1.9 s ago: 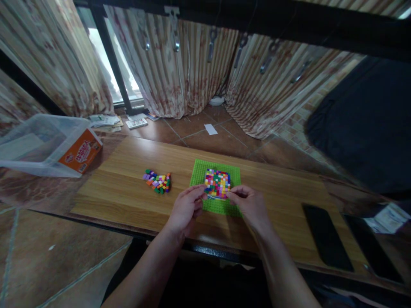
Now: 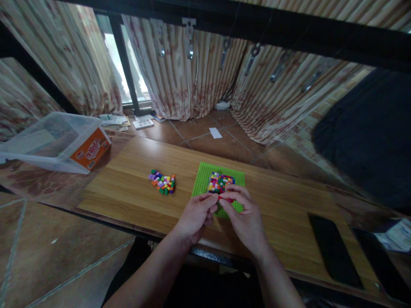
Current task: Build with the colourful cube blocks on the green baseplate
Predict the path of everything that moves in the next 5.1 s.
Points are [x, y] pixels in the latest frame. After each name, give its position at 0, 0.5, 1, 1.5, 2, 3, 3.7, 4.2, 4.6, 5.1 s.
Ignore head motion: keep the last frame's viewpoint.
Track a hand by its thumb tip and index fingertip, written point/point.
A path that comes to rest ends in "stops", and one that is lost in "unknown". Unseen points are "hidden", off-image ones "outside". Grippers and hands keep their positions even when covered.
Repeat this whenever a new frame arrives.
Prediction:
red cube block: [220, 198] [232, 192] [229, 197] [229, 198] [228, 200] [228, 200] hidden hidden hidden hidden
left hand: [223, 195]/[216, 204] [214, 188]/[213, 194] [210, 189]/[210, 192] [211, 190]/[211, 192] [201, 183]/[209, 187] [190, 180]/[200, 184] [204, 188]/[205, 188] [203, 188]/[205, 188] [149, 170]/[150, 170] [149, 168]/[149, 163]
right hand: [223, 200]/[219, 198] [234, 195]/[232, 193] [231, 196]/[231, 196] [230, 196]/[235, 193] [230, 196]/[235, 193] [234, 195]/[231, 194] [228, 195]/[229, 195] [227, 196]/[233, 194] [222, 195]/[226, 189] [153, 191]/[159, 169]

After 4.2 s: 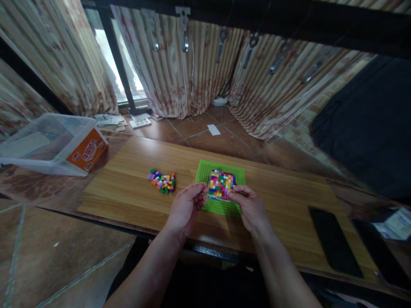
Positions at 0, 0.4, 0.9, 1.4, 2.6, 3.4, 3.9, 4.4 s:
bunch of loose colourful cube blocks: [162, 181] [162, 181] [155, 183] [156, 180] [164, 176] [160, 186] [159, 185] [131, 183]
left hand: [203, 186]/[205, 186] [147, 170]/[148, 169] [147, 168]/[147, 162] [149, 170]/[149, 168] [160, 172]/[164, 173] unknown
right hand: [227, 192]/[233, 191] [222, 193]/[226, 186] [152, 191]/[158, 169] [153, 183]/[154, 179] [163, 181]/[162, 181] [156, 177]/[162, 183] [165, 152]/[164, 165] [124, 155]/[125, 168]

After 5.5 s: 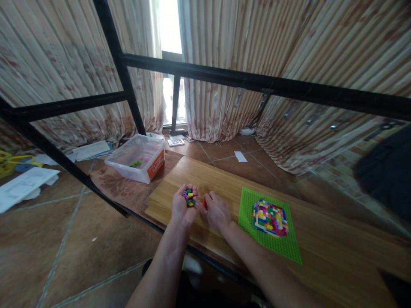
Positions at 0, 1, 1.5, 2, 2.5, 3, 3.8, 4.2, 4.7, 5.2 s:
bunch of loose colourful cube blocks: [189, 197] [193, 198] [196, 200] [200, 195] [194, 196] [192, 198] [197, 201] [202, 202] [200, 201] [183, 196]
left hand: [188, 186]/[190, 188] [193, 189]/[195, 189] [196, 191]/[198, 190] [202, 189]/[208, 190] [192, 186]/[194, 183] [192, 188]/[192, 186] [198, 190]/[199, 190] [201, 191]/[203, 191] [199, 189]/[201, 188] [181, 182]/[181, 184]
right hand: [200, 203]/[204, 203] [203, 199]/[206, 201] [213, 189]/[215, 197] [194, 189]/[198, 196] [224, 191]/[222, 190] [213, 209]/[212, 209] [222, 202]/[217, 203] [211, 199]/[207, 197] [207, 189]/[200, 188] [221, 203]/[220, 205]

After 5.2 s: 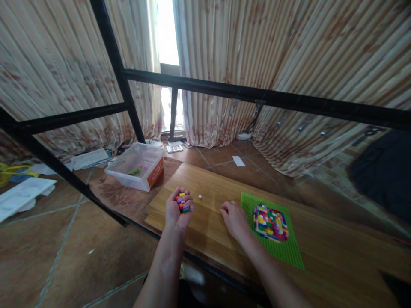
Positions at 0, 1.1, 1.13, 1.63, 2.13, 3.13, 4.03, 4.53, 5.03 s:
bunch of loose colourful cube blocks: [184, 203] [242, 230] [245, 231] [252, 228] [253, 227] [254, 229] [258, 233] [262, 237] [262, 240]
white cube block: [200, 197] [253, 219] [255, 220] [292, 228] [280, 224] hidden hidden hidden hidden
left hand: [181, 189]/[181, 191] [245, 214]/[247, 220] [246, 214]/[249, 220] [253, 214]/[259, 216] [255, 213]/[260, 216] [254, 214]/[261, 217] [260, 217]/[267, 221] [266, 223]/[265, 228] [266, 229]/[266, 232]
right hand: [222, 209]/[220, 211] [254, 219]/[245, 223] [256, 220]/[248, 223] [293, 228]/[285, 226] [281, 226]/[274, 227] [284, 223]/[284, 219] [287, 223]/[279, 218] [271, 228]/[266, 225] [272, 230]/[264, 229]

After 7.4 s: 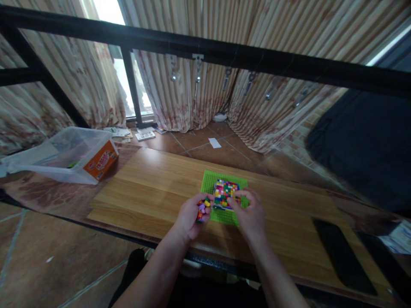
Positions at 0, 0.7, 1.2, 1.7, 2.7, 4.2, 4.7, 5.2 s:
bunch of loose colourful cube blocks: [204, 210] [207, 212] [206, 211] [216, 214] [200, 205] [209, 213] [211, 217] [214, 216]
yellow cube block: hidden [216, 202] [228, 196] [224, 198] [226, 201] hidden hidden hidden
pink cube block: hidden hidden hidden hidden [205, 192] [217, 198] stops
white cube block: hidden hidden hidden [221, 198] [204, 188] [214, 194] [216, 196] [218, 197]
left hand: [207, 196]/[212, 198] [212, 198]/[215, 200] [212, 196]/[215, 199] [221, 195]/[219, 205] [204, 190]/[205, 193] [213, 195]/[215, 200] [218, 196]/[216, 203] [220, 194]/[218, 204]
right hand: [231, 197]/[234, 195] [224, 201]/[221, 202] [230, 196]/[228, 198] [226, 198]/[223, 200] [227, 200]/[226, 202] [223, 194]/[222, 195] [219, 197]/[218, 198] [221, 197]/[220, 199]

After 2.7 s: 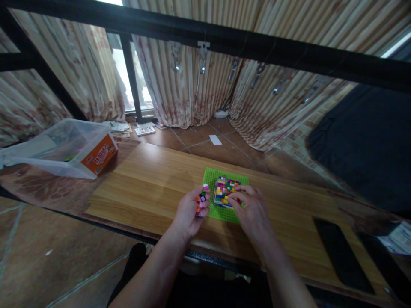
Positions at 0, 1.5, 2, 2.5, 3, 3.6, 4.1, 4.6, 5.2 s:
bunch of loose colourful cube blocks: [202, 202] [210, 210] [213, 215] [216, 214] [204, 207] [201, 206] [205, 209] [213, 214] [213, 215]
pink cube block: [206, 189] [219, 195] [220, 196] [222, 196] [227, 192] [223, 196] [222, 196] hidden hidden
white cube block: [205, 186] [216, 192] [218, 193] [219, 194] [207, 187] [205, 186] [210, 190] [217, 192] [219, 193]
left hand: [205, 187]/[207, 190] [214, 193]/[216, 197] [220, 194]/[218, 201] [222, 192]/[220, 202] [209, 187]/[211, 193] [206, 186]/[208, 192] [211, 189]/[214, 196] [220, 194]/[218, 201] [221, 195]/[220, 203]
right hand: [229, 198]/[227, 200] [225, 192]/[224, 193] [221, 195]/[220, 196] [223, 195]/[221, 196] [229, 191]/[227, 192] [225, 195]/[223, 196] [224, 195]/[222, 197] [221, 192]/[219, 195] [223, 193]/[220, 199]

